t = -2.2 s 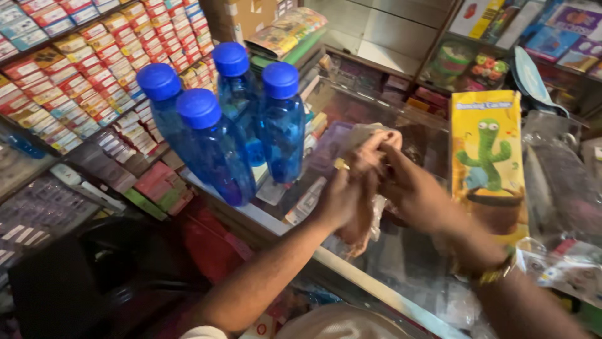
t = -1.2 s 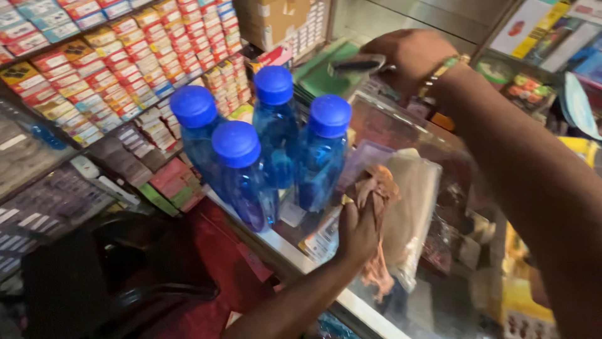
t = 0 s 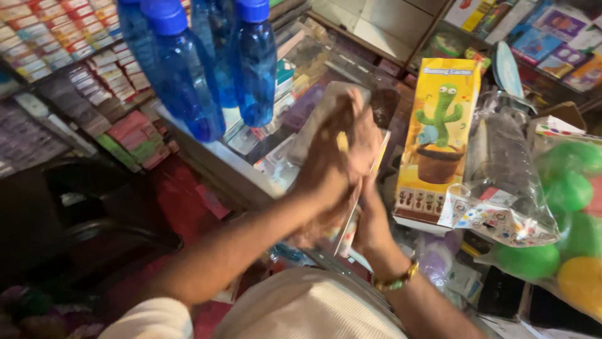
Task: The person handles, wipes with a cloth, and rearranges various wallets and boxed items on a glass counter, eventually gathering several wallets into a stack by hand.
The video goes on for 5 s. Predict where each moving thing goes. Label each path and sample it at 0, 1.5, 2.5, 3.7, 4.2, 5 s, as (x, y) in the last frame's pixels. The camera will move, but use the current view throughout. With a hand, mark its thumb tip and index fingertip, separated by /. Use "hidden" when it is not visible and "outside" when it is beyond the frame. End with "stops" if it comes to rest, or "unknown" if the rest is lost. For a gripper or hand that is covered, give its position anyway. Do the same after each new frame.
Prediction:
peach cloth: (356, 151) (335, 134) (317, 113) (327, 177) (293, 192) (261, 145)
colorful cartoon-print wallet: (365, 193) (350, 179) (327, 190) (354, 168) (335, 166) (282, 118)
left hand: (358, 156)/(362, 116) (333, 171)/(333, 158) (317, 125)/(302, 93) (340, 184)/(331, 141) (307, 201)/(305, 184) (266, 144)/(265, 130)
right hand: (368, 184)/(357, 167) (361, 173)/(335, 163) (340, 197)/(328, 167) (363, 187)/(335, 172) (340, 169)/(317, 160) outside

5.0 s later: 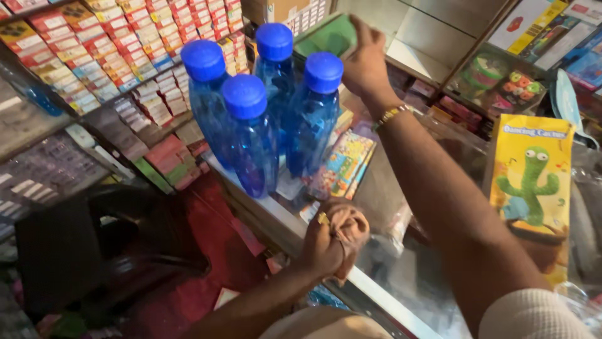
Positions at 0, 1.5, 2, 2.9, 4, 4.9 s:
peach cloth: (348, 231) (483, 334) outside (490, 248) (489, 325) (427, 279)
green wallet: (329, 40) (488, 213) (495, 300) (508, 330) (510, 252) (487, 255)
left hand: (353, 230)/(354, 214) (520, 316)/(542, 268) (523, 296)/(532, 251) (429, 242)/(470, 218) outside/(470, 274) (437, 294)/(437, 252)
right hand: (331, 47)/(354, 18) (530, 278)/(475, 250) (516, 305)/(459, 268) outside/(488, 294) (541, 280)/(488, 257) (489, 279)/(493, 243)

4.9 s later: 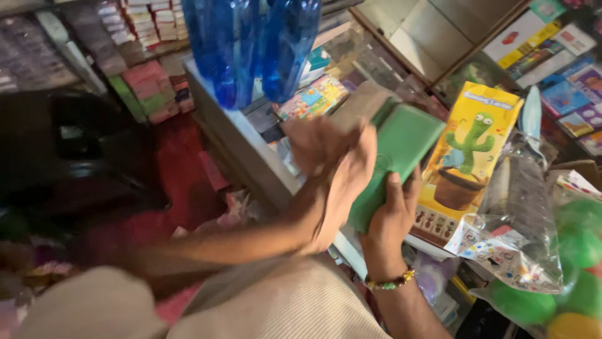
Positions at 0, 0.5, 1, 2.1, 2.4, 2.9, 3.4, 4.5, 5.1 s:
peach cloth: (339, 165) (325, 172) (308, 242) (342, 168) (356, 142) (377, 185) (338, 142) (317, 138) (306, 101)
green wallet: (395, 160) (370, 171) (376, 162) (368, 188) (353, 199) (350, 255) (337, 257) (363, 157) (383, 117)
left hand: (344, 180)/(351, 141) (334, 157)/(342, 122) (305, 215)/(315, 187) (340, 213)/(353, 191) (369, 161)/(365, 158) (376, 212)/(381, 193) (350, 176)/(361, 166) (323, 143)/(344, 100) (307, 134)/(312, 123)
right hand: (390, 177)/(403, 154) (366, 194)/(387, 167) (388, 177)/(415, 148) (410, 166)/(389, 153) (376, 180)/(374, 160) (390, 228)/(371, 188) (366, 277)/(353, 220) (362, 144)/(368, 134) (369, 110)/(377, 103)

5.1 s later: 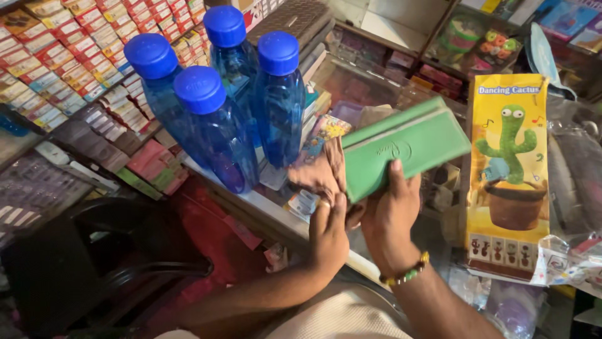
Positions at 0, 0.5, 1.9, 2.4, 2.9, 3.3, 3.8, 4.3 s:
peach cloth: (322, 171) (287, 197) (353, 175) (436, 127) (398, 164) (419, 298) (387, 236) (397, 225)
green wallet: (403, 149) (368, 153) stops
brown woven wallet: (293, 24) (293, 24) (411, 123) (411, 246) (463, 269) (475, 222) (469, 230) (434, 243)
left hand: (337, 206)/(336, 190) (294, 218)/(296, 213) (376, 196)/(377, 169) (421, 196)/(429, 168) (434, 213)/(436, 184) (425, 260)/(424, 243) (406, 290)/(402, 274) (410, 217)/(405, 198)
right hand: (395, 164)/(398, 150) (375, 127)/(412, 97) (425, 174)/(400, 147) (443, 232)/(404, 209) (510, 263)/(431, 241) (516, 234)/(442, 221) (508, 238)/(459, 211) (451, 251)/(422, 216)

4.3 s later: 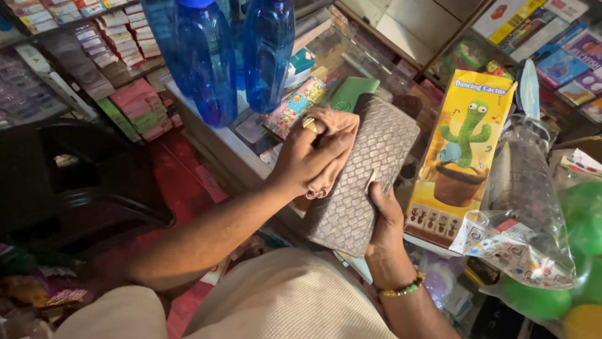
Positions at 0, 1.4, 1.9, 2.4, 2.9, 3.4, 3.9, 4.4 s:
peach cloth: (334, 151) (338, 174) (315, 219) (267, 181) (308, 138) (294, 157) (368, 167) (345, 169)
brown woven wallet: (362, 174) (381, 152) (382, 154) (363, 137) (337, 181) (368, 175) (362, 120) (391, 136)
left hand: (345, 143)/(347, 129) (364, 140)/(368, 96) (340, 180)/(349, 162) (253, 123)/(265, 144) (334, 121)/(342, 96) (338, 165)/(338, 128) (333, 179)/(342, 170) (344, 233)/(352, 213)
right hand: (377, 185)/(364, 160) (395, 196)/(365, 161) (363, 201)/(346, 177) (380, 166)/(373, 151) (331, 172)/(347, 148) (391, 152)/(367, 130) (373, 163)/(351, 131) (408, 137)/(365, 127)

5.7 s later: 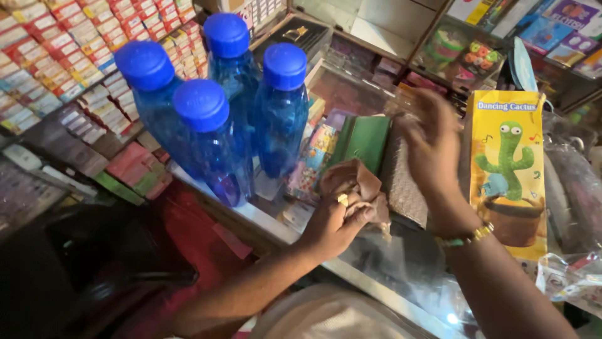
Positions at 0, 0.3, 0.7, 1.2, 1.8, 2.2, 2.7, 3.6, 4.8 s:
peach cloth: (356, 188) (340, 193) (338, 207) (351, 216) (338, 221) (477, 243) (510, 284) (420, 231) (376, 297)
black wallet with gold trim: (296, 38) (284, 35) (296, 43) (323, 56) (464, 160) (485, 187) (443, 215) (479, 290) (405, 227)
left hand: (373, 213)/(369, 204) (353, 221)/(357, 203) (347, 232)/(342, 232) (368, 245)/(362, 241) (329, 240)/(340, 243) (480, 316)/(491, 292) (484, 325)/(488, 298) (422, 275)/(424, 244) (384, 237)/(386, 222)
right hand: (403, 121)/(419, 93) (297, 65)/(287, 80) (308, 66)/(306, 83) (324, 69)/(318, 78) (462, 198)/(445, 182) (452, 258)/(432, 241) (436, 275)/(433, 231) (458, 311)/(447, 261) (383, 316)/(375, 283)

